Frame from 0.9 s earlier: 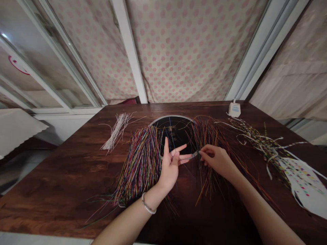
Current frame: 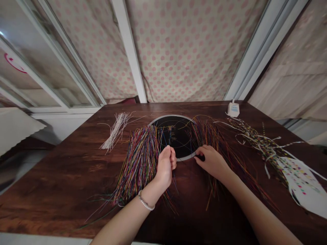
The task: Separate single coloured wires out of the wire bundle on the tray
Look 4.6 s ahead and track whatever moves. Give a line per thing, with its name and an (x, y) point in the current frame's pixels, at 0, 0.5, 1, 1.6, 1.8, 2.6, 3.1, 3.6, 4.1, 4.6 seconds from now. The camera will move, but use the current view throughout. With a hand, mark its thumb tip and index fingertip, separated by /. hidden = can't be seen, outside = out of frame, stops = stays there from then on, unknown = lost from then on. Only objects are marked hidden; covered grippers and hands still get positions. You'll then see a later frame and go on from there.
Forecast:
small bunch of blue wires: (171, 150) (173, 150) (177, 149) (181, 151) (181, 151) (177, 149) (169, 151) (173, 151) (175, 155) (177, 157)
left hand: (172, 146)/(174, 154) (178, 148)/(182, 149) (182, 151)/(184, 149) (185, 152)/(190, 153) (185, 152)/(189, 153) (180, 149)/(185, 154) (173, 148)/(173, 152) (179, 150)/(177, 158) (187, 154)/(185, 159) (192, 158)/(191, 162)
right hand: (198, 157)/(198, 157) (204, 144)/(204, 145) (247, 134)/(247, 135) (182, 164)/(184, 167) (183, 162)/(183, 167) (181, 173)/(178, 169) (192, 161)/(194, 162) (196, 161)/(196, 162) (191, 158)/(190, 159) (191, 152)/(190, 153)

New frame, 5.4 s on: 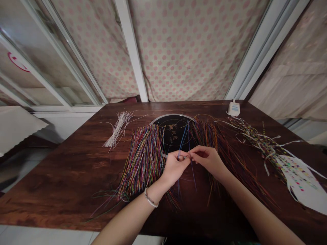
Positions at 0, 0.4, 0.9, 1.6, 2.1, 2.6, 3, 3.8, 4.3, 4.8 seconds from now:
small bunch of blue wires: (179, 156) (179, 156) (180, 157) (184, 164) (184, 161) (180, 156) (178, 154) (174, 152) (159, 144) (163, 145)
single blue wire: (191, 157) (191, 157) (192, 157) (200, 152) (198, 152) (191, 155) (189, 155) hidden hidden hidden
left hand: (192, 156)/(192, 161) (193, 155)/(193, 160) (193, 156)/(193, 160) (201, 166)/(200, 171) (199, 163)/(198, 167) (193, 156)/(191, 161) (191, 153)/(189, 161) (186, 150)/(182, 160) (171, 140)/(171, 147) unknown
right hand: (191, 155)/(189, 155) (192, 155)/(190, 155) (192, 155)/(191, 155) (203, 144)/(202, 144) (198, 148)/(199, 149) (191, 155)/(190, 153) (190, 159)/(188, 154) (189, 162)/(188, 160) (186, 165)/(185, 165) (189, 158)/(187, 159)

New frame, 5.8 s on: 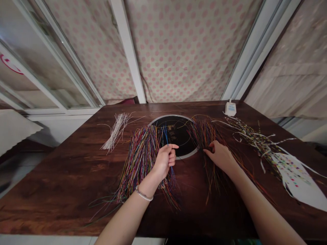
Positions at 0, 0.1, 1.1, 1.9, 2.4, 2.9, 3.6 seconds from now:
small bunch of blue wires: (168, 147) (172, 148) (194, 147) (193, 150) (193, 149) (192, 150) (198, 149)
left hand: (173, 144)/(177, 148) (178, 146)/(183, 149) (172, 145)/(184, 151) (170, 146)/(182, 150) (171, 147)/(183, 151) (171, 147)/(183, 151) (194, 158)/(198, 168)
right hand: (206, 149)/(210, 148) (206, 147)/(209, 147) (221, 135)/(217, 136) (220, 135)/(212, 140) (218, 137)/(210, 142) (210, 141)/(203, 144) (217, 136)/(212, 140)

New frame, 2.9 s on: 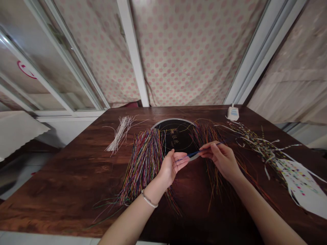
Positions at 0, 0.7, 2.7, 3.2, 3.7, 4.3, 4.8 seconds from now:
small bunch of blue wires: (194, 154) (201, 153) hidden hidden (161, 137) stops
left hand: (174, 150)/(185, 155) (197, 162)/(200, 172) unknown
right hand: (212, 145)/(205, 149) (220, 140)/(215, 145) (179, 112)/(178, 107) (173, 116)/(171, 115) (181, 119)/(178, 120) (192, 133)/(189, 132) (196, 100)/(196, 104)

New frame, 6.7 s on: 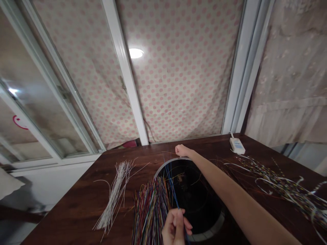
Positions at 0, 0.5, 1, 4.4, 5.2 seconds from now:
small bunch of blue wires: hidden (175, 211) (177, 213) outside outside
single dark wire: hidden (228, 112) (250, 115) hidden outside
right hand: (175, 154)/(175, 152) (228, 104)/(229, 104) (249, 110)/(250, 114) unknown

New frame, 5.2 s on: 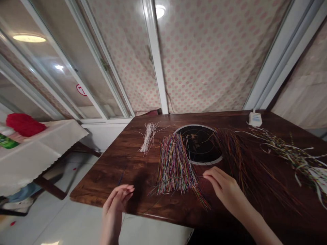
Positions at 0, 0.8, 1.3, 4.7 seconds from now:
single dark wire: (203, 176) (259, 169) hidden (208, 149)
left hand: (125, 192)/(129, 188) (171, 187)/(180, 182) (181, 204)/(184, 189) (153, 143)/(156, 145)
right hand: (208, 178)/(203, 179) (264, 177)/(252, 175) unknown

